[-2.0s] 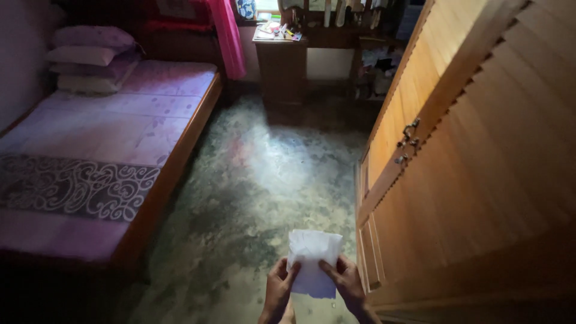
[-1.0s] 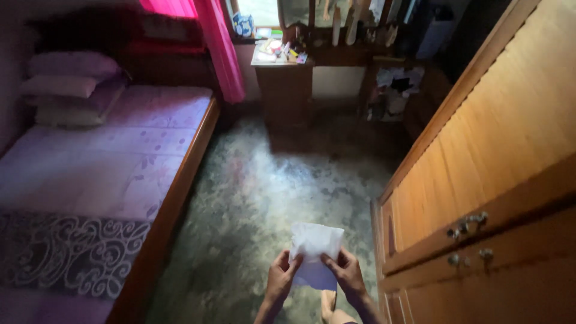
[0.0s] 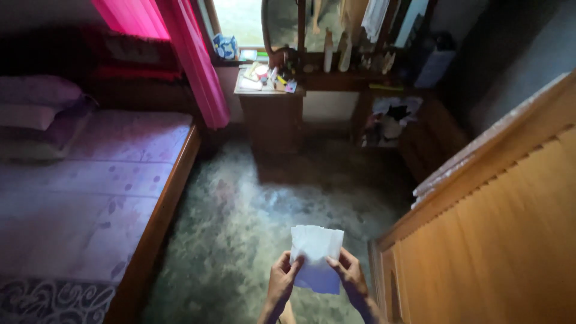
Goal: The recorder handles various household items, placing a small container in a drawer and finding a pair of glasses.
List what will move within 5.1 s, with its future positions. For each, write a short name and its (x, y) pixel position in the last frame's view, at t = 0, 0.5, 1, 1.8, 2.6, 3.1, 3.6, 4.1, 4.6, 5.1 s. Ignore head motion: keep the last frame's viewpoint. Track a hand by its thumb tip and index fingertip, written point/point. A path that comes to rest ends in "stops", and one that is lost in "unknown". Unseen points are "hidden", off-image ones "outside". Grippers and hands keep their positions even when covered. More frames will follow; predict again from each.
white tissue paper: (316, 257) (288, 211) (298, 164) (287, 131) (227, 105) (225, 79) (228, 63) (210, 56) (219, 51) (234, 47)
left hand: (301, 257)/(303, 256) (273, 207)/(274, 208) (286, 163)/(287, 165) (279, 130)/(280, 130) (217, 103)/(220, 104) (218, 81)/(218, 82) (220, 65)/(219, 66) (202, 54)/(206, 58) (215, 48)/(218, 50) (229, 43)/(231, 45)
right hand: (328, 257)/(325, 247) (298, 209)/(296, 206) (306, 159)/(302, 160) (293, 124)/(291, 124) (232, 98)/(231, 99) (231, 73)/(230, 73) (231, 57)/(232, 59) (209, 47)/(210, 50) (219, 45)/(223, 47) (233, 43)/(236, 45)

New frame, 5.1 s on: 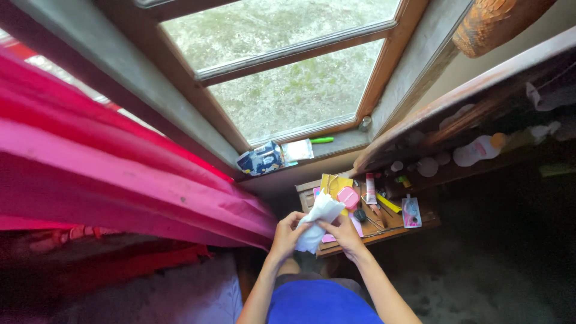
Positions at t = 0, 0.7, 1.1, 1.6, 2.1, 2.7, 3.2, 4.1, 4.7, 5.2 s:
white tissue paper: (317, 221) (334, 141) (328, 140) (327, 140) (327, 140) hidden hidden hidden hidden hidden
left hand: (310, 224)/(310, 220) (260, 199)/(258, 187) (257, 199)/(256, 186) (265, 200)/(266, 187) (334, 229)/(340, 224) outside outside outside outside outside
right hand: (319, 222)/(317, 214) (332, 140)/(336, 140) (313, 150)/(326, 137) (314, 149)/(325, 140) (359, 263)/(357, 258) outside outside outside outside unknown

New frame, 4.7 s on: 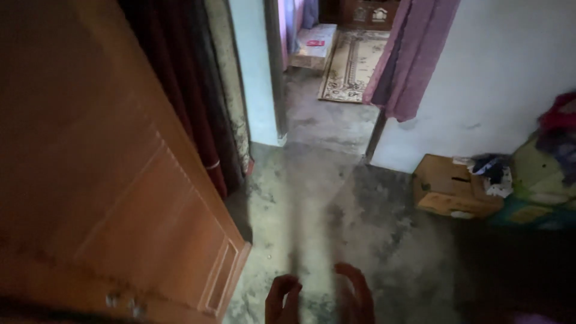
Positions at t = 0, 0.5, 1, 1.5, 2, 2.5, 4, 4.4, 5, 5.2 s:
left hand: (297, 286)/(294, 280) (291, 204)/(294, 201) (312, 151)/(312, 152) (307, 108)/(312, 112) (307, 84)/(310, 89) (322, 52)/(320, 53) (342, 13)/(341, 14) (353, 10)/(352, 12) (351, 6)/(351, 7) (350, 4)/(351, 4)
right hand: (344, 278)/(340, 266) (345, 205)/(344, 197) (359, 140)/(356, 136) (348, 99)/(344, 100) (338, 71)/(335, 73) (345, 39)/(342, 40) (357, 2)/(355, 3) (367, 0)/(365, 2) outside outside

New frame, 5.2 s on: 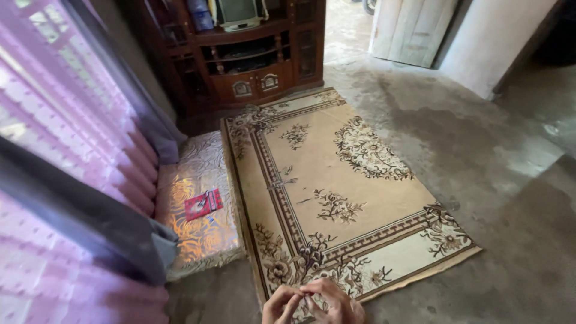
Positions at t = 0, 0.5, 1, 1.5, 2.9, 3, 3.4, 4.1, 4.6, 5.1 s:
left hand: (298, 296)/(301, 294) (317, 221)/(321, 227) (314, 185)/(315, 193) (273, 159)/(276, 165) (271, 111)/(271, 112) (266, 108)/(266, 109) (245, 96)/(245, 97) (240, 85)/(236, 84) (240, 75)/(238, 75) (224, 70)/(221, 68)
right hand: (307, 301)/(305, 286) (327, 224)/(331, 218) (322, 191)/(324, 182) (275, 158)/(278, 155) (274, 104)/(277, 100) (267, 102)/(271, 100) (245, 91)/(247, 91) (236, 76)/(237, 80) (238, 63)/(239, 68) (221, 59)/(222, 63)

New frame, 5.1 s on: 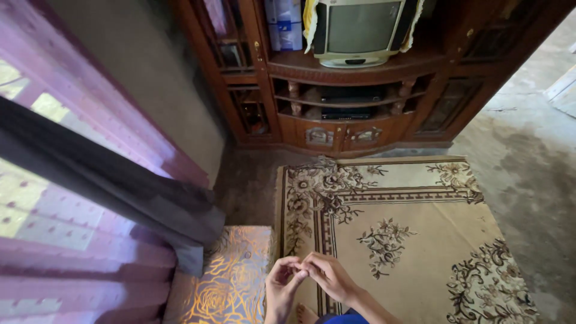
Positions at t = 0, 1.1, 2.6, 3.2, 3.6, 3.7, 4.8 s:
left hand: (305, 272)/(298, 260) (317, 193)/(311, 193) outside outside outside outside outside
right hand: (305, 266)/(306, 269) (317, 182)/(318, 188) outside outside outside outside outside

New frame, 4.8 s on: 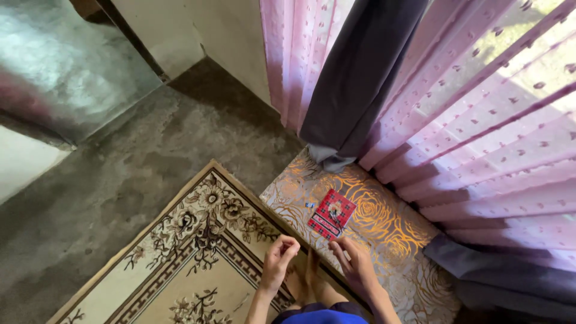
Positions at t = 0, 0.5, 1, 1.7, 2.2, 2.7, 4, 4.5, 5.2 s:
small blue and white eraser: (310, 205) (310, 205) (310, 205) (310, 205) (303, 203) (306, 199) (394, 299) outside outside
left hand: (296, 246)/(297, 248) (305, 222)/(308, 220) (295, 219)/(297, 217) (272, 210)/(274, 210) (266, 220)/(267, 219) (266, 218)/(270, 219) (387, 294)/(390, 290) outside outside
right hand: (333, 246)/(333, 245) (337, 212)/(335, 208) (330, 206)/(329, 204) (314, 204)/(315, 203) (304, 201)/(306, 195) (305, 197)/(308, 195) (401, 320)/(424, 319) outside outside

